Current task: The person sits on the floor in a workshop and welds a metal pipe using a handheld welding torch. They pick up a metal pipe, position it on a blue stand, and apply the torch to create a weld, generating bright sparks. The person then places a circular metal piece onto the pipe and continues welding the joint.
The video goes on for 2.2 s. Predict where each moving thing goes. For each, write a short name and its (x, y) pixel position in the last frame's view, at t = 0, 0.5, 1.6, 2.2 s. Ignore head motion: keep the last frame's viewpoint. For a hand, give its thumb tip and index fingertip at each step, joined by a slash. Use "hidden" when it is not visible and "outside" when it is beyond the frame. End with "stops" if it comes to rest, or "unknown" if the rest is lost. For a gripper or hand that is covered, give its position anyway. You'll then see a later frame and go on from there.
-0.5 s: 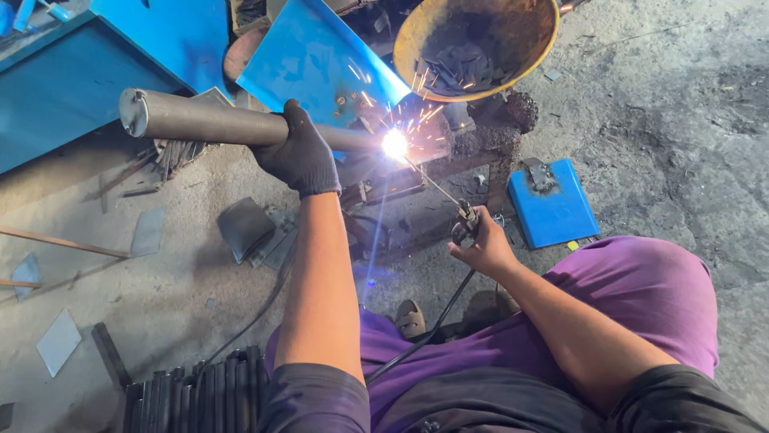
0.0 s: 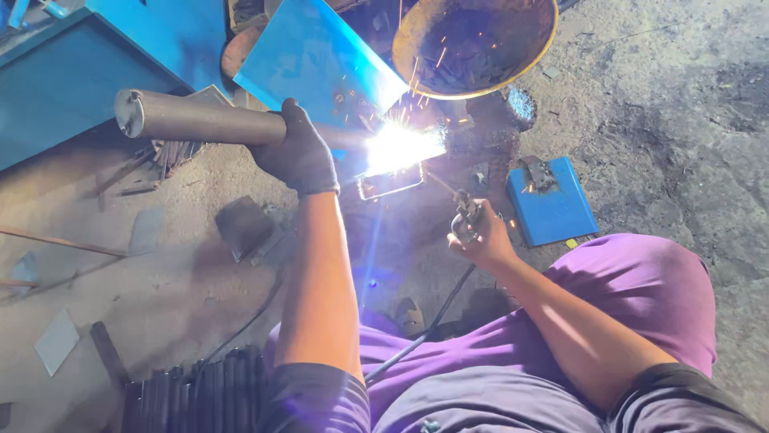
long gray metal pipe: (256, 127) (268, 180) (426, 284) (431, 293)
welding electrode holder with rod and cable: (465, 220) (498, 183) (507, 178) (498, 183)
large blue metal sheet shield: (316, 66) (339, 58) (533, 160) (533, 160)
left hand: (290, 101)/(271, 113) (305, 151)/(287, 159) (439, 298)/(445, 289) (444, 305)/(454, 289)
right hand: (450, 233)/(469, 208) (472, 210)/(506, 164) (484, 215)/(517, 159) (478, 215)/(506, 160)

